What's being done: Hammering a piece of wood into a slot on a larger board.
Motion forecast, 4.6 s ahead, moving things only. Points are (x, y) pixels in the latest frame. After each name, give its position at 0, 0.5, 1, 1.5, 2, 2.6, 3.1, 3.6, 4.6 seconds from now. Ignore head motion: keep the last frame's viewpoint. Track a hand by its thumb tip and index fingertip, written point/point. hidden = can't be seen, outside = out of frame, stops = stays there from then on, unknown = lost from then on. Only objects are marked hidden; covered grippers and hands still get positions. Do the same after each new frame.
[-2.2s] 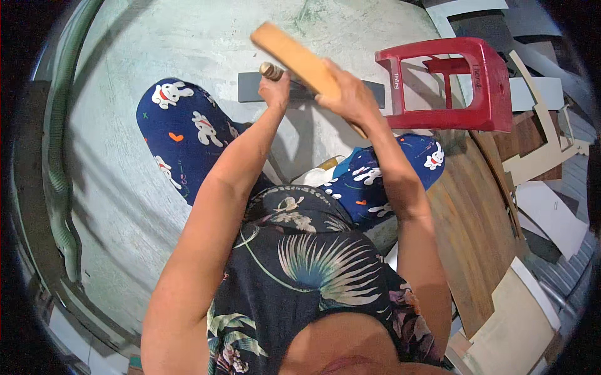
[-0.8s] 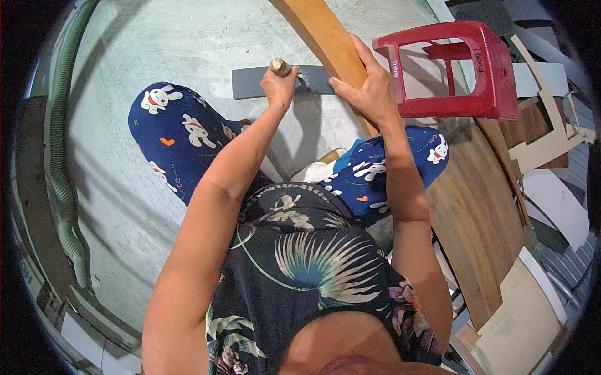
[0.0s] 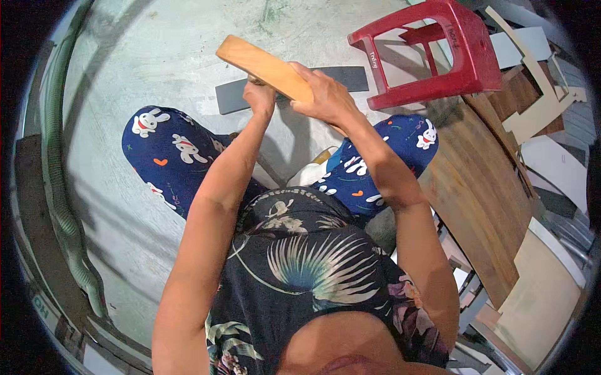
long light-brown wooden block: (286, 82) (332, 51) (322, 54) (322, 57) (283, 76) (292, 68) (323, 51) (322, 54) (299, 63)
chisel with wooden handle: (256, 81) (253, 75) (256, 75) (256, 73) (259, 72) stops
left hand: (271, 74)/(263, 77) (264, 70)/(256, 75) (268, 72)/(256, 70) (270, 73)/(260, 72) (276, 69)/(265, 64) (275, 72)/(264, 69) (269, 68)/(260, 69) (274, 69)/(260, 71) (277, 66)/(263, 67)
right hand: (298, 105)/(295, 65) (323, 71)/(341, 33) (317, 77)/(331, 37) (316, 79)/(328, 39) (295, 99)/(293, 56) (299, 93)/(301, 52) (321, 73)/(334, 32) (315, 77)/(328, 34) (304, 90)/(309, 44)

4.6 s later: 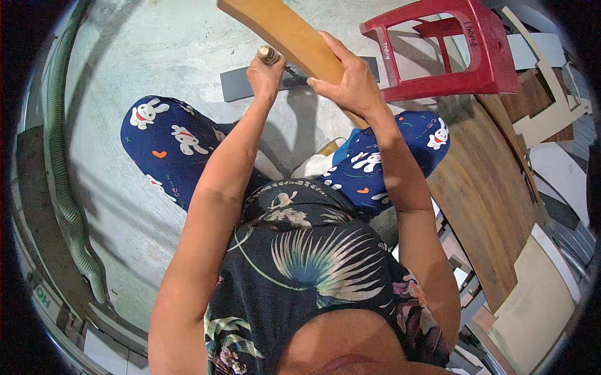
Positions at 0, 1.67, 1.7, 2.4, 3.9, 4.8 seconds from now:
long light-brown wooden block: (308, 53) (341, 51) (339, 51) (299, 64) (345, 52) (340, 54)
chisel with wooden handle: (270, 58) (273, 52) (273, 52) hidden (274, 48) (294, 61)
left hand: (286, 54)/(271, 55) (287, 49)/(275, 51) (287, 50)/(275, 52) (289, 54)/(277, 50) (285, 51)/(275, 48) (298, 66)/(295, 55)
right hand: (313, 81)/(320, 33) (331, 69)/(348, 23) (329, 71)/(346, 24) (308, 89)/(314, 45) (338, 71)/(356, 30) (335, 76)/(349, 33)

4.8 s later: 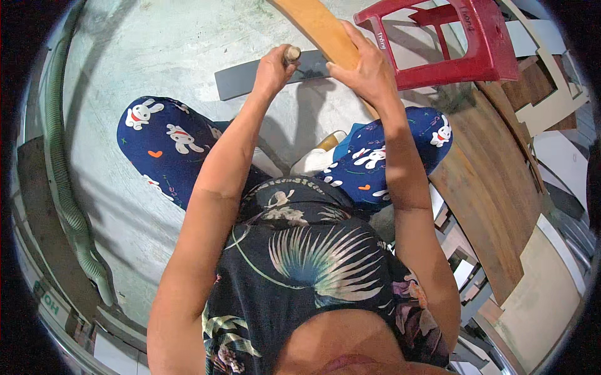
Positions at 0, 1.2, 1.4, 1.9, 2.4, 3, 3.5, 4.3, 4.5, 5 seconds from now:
long light-brown wooden block: (335, 45) (328, 45) (337, 45) (342, 44) (343, 44) (342, 48) (325, 55) (357, 58) (363, 61) (345, 63)
chisel with wooden handle: (290, 56) (276, 51) (277, 52) (269, 48) (271, 48) (282, 47) (280, 45) (304, 59) (323, 69) (307, 61)
left hand: (294, 61)/(290, 49) (287, 57)/(278, 50) (287, 56)/(278, 48) (283, 50)/(272, 47) (283, 50)/(272, 48) (292, 53)/(280, 46) (289, 54)/(277, 46) (309, 67)/(301, 50) (323, 77)/(320, 60) (313, 68)/(307, 53)
right hand: (330, 67)/(343, 23) (330, 69)/(338, 23) (333, 67)/(345, 23) (336, 65)/(351, 21) (337, 66)/(352, 21) (333, 72)/(347, 20) (322, 84)/(334, 36) (344, 86)/(371, 43) (346, 91)/(373, 53) (334, 94)/(364, 59)

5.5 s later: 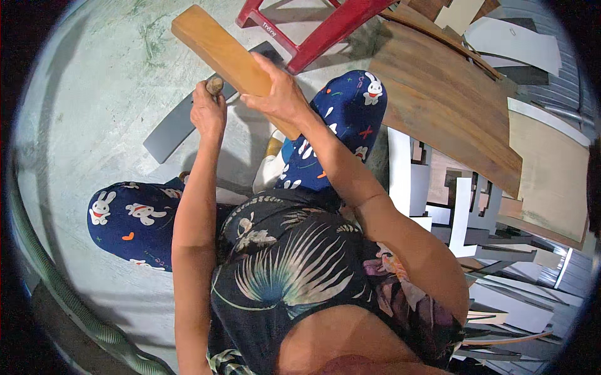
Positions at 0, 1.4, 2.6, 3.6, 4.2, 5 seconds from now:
long light-brown wooden block: (239, 70) (236, 75) (244, 102) (238, 84) (235, 84) (257, 67)
chisel with wooden handle: (214, 89) (204, 173) stops
left hand: (219, 93)/(207, 84) outside outside/(421, 2) (449, 233)/(431, 231) (433, 243)/(421, 223) (213, 123)/(211, 118)
right hand: (243, 101)/(255, 55) (238, 100)/(244, 73) (234, 107)/(240, 80) (242, 102)/(247, 67) (239, 104)/(245, 66) (246, 85)/(256, 51)

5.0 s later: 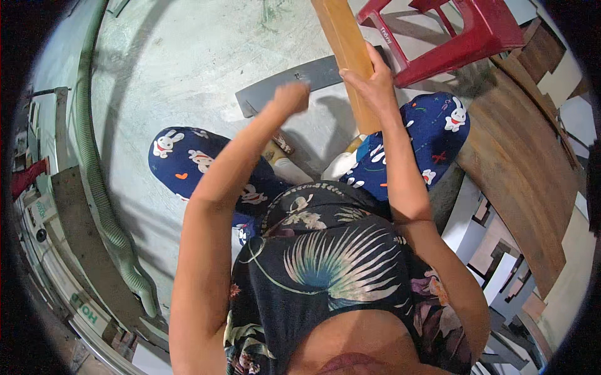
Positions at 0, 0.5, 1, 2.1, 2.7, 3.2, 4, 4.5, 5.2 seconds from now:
long light-brown wooden block: (354, 58) (358, 56) (355, 52) (335, 45) (332, 43) (344, 49) (338, 50) (334, 58) (299, 57)
chisel with wooden handle: (278, 140) (270, 128) (314, 110) (304, 85) (306, 84) (291, 77) (285, 73) (285, 71) (279, 65)
left hand: (302, 97)/(301, 92) (289, 143)/(287, 139) (315, 114)/(313, 110) (341, 82)/(334, 70) (328, 82)/(326, 76) (325, 75)/(318, 66) (317, 71)/(313, 63) (317, 70)/(312, 63) (318, 65)/(310, 61)
right hand: (339, 72)/(356, 43) (345, 70)/(363, 40) (346, 67)/(361, 38) (349, 70)/(363, 37) (349, 72)/(363, 39) (360, 85)/(377, 52) (359, 92)/(376, 54) (352, 97)/(371, 59) (321, 87)/(331, 49)

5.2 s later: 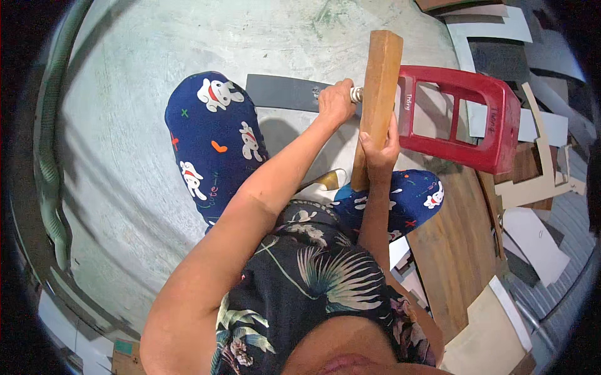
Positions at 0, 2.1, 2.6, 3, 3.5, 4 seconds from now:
long light-brown wooden block: (377, 108) (330, 148) stops
chisel with wooden handle: (349, 95) (355, 96) (355, 101) (355, 100) (356, 101) (366, 111)
left hand: (352, 100)/(349, 91) (354, 102)/(353, 94) (356, 104)/(355, 96) (358, 107)/(356, 96) (356, 108)/(354, 96) (357, 114)/(357, 102)
right hand: (364, 133)/(388, 108) (414, 102)/(420, 102) (211, 341)/(165, 293) (442, 116)/(397, 78) (465, 121)/(439, 86) (182, 318)/(114, 241)

